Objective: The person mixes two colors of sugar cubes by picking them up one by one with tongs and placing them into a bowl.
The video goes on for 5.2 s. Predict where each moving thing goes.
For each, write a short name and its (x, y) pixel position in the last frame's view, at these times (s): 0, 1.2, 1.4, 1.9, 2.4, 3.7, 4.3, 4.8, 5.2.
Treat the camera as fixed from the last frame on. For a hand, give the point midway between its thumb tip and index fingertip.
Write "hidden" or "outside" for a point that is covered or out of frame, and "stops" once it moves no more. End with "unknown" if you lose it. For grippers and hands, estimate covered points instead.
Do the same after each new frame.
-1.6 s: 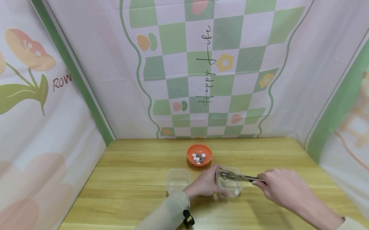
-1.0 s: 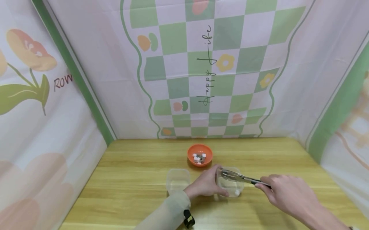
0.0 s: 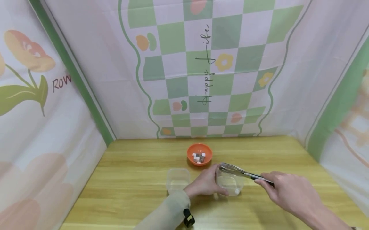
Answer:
metal tongs: (247, 174) (227, 158) (224, 155) (219, 151) (217, 152) (229, 154) (240, 156) (250, 163) (244, 170)
white sugar cube: (223, 167) (205, 152) (203, 151) (200, 149) (199, 150) stops
right hand: (265, 183) (244, 164) (241, 162) (234, 157) (233, 157) (247, 161) (258, 163) (269, 166) (262, 170)

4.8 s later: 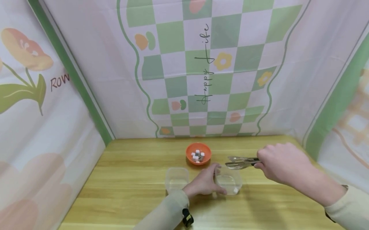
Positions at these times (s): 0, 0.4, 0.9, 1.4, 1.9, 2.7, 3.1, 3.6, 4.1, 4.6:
metal tongs: (248, 162) (243, 169) (236, 176) (234, 178) (234, 176) (235, 174) (235, 175) (237, 176) (240, 174) (242, 175)
white sugar cube: (236, 190) (236, 190) (236, 190) (236, 190) (230, 184) (228, 183) (226, 182) (226, 182) (223, 178) (223, 174)
right hand: (268, 165) (261, 170) (254, 167) (242, 174) (245, 168) (250, 166) (250, 167) (253, 172) (256, 174) (262, 180)

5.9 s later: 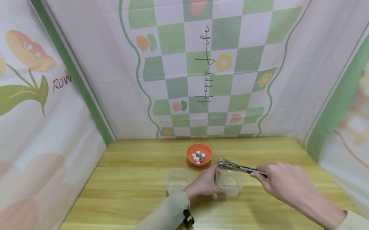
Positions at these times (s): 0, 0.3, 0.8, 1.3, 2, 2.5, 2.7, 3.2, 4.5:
metal tongs: (243, 169) (240, 165) (229, 158) (220, 156) (222, 155) (228, 155) (231, 158) (240, 164) (263, 165)
white sugar cube: (221, 164) (217, 160) (209, 155) (202, 153) (204, 159) stops
right hand: (265, 178) (258, 173) (245, 165) (236, 161) (236, 160) (241, 161) (244, 163) (253, 167) (278, 174)

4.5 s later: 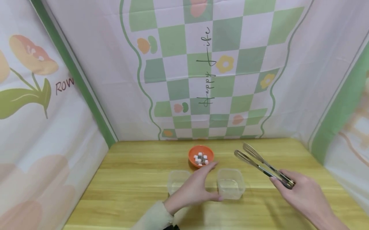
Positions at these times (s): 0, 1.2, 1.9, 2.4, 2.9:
metal tongs: (266, 167) (276, 179) (276, 181) stops
left hand: (228, 179) (215, 220) (206, 223) (202, 219) (202, 218)
right hand: (281, 177) (294, 192) (293, 194) (293, 196) (292, 199)

